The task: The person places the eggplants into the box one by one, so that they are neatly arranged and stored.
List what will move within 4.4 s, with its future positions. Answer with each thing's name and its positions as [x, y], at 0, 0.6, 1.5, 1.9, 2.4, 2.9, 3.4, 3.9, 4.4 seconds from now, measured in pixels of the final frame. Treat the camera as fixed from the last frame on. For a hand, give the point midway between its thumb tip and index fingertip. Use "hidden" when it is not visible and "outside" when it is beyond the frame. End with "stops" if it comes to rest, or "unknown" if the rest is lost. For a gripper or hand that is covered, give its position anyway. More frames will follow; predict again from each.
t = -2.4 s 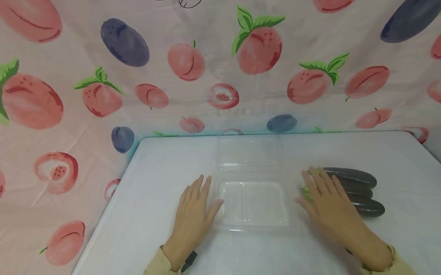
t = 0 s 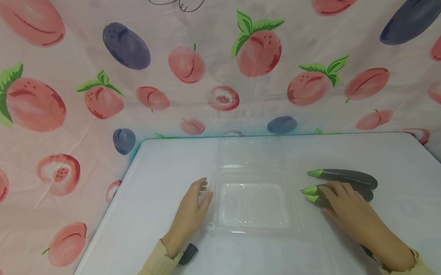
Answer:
dark purple eggplant with green stem: [340, 207] [341, 207] [340, 206] [339, 204] [339, 201] [336, 196] [329, 190] [323, 184] [314, 180]
right hand: [321, 200] [324, 202] [321, 202] [320, 200] [319, 196] [316, 190] [310, 186] [302, 182] [295, 178]

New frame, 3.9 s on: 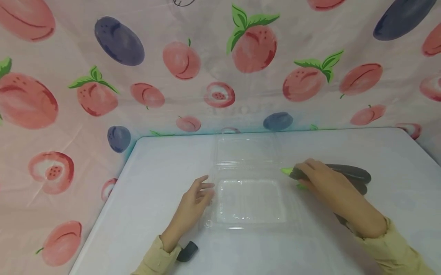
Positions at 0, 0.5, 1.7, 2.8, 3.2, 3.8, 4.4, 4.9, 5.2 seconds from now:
dark purple eggplant with green stem: [318, 180] [309, 176] [287, 172] [271, 172] [266, 174] [262, 176] [259, 177] stops
right hand: [298, 178] [290, 174] [269, 170] [253, 172] [249, 174] [245, 176] [242, 178] stops

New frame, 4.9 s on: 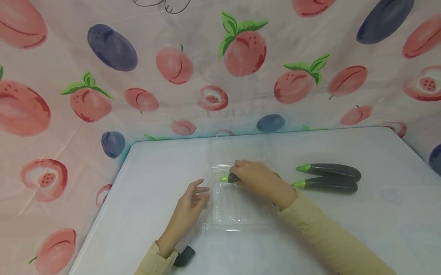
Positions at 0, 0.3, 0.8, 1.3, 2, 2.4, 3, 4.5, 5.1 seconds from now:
dark purple eggplant with green stem: [252, 179] [251, 181] [251, 183] [250, 185] [249, 185] [250, 186] [249, 189] stops
right hand: [236, 180] [235, 182] [235, 186] [235, 188] [235, 189] [236, 189] [237, 187] [260, 177] [274, 175]

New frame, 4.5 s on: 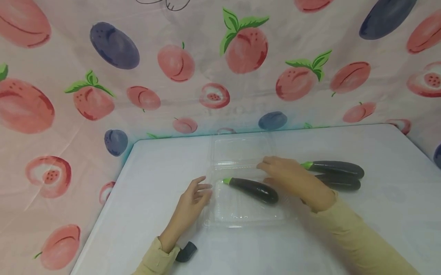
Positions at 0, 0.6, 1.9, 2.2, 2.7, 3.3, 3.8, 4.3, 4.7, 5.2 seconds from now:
dark purple eggplant with green stem: [329, 181] [329, 181] [329, 181] [329, 181] [329, 181] [327, 183] [326, 183] [321, 182] [318, 178] [318, 176]
right hand: [262, 174] [276, 173] [297, 176] [300, 177] [301, 180] [302, 183] [302, 182] [298, 181] [294, 177] [294, 174]

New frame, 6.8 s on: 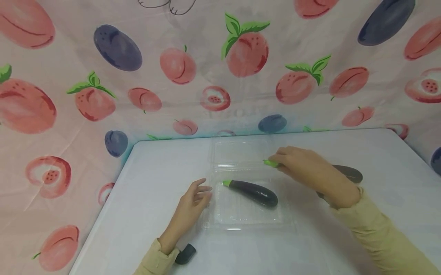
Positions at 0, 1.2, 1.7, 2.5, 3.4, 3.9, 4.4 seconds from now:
dark purple eggplant with green stem: [300, 170] [275, 174] [267, 178] [257, 187] [251, 193] stops
right hand: [275, 168] [252, 173] [243, 177] [235, 186] [231, 191] stops

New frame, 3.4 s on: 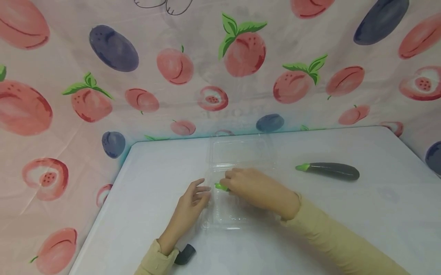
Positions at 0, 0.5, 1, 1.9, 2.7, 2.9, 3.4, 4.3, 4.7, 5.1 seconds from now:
right hand: [230, 190] [230, 191] [231, 190] [229, 194] [231, 196] [232, 197] [233, 193] [247, 184] [253, 181] [260, 180]

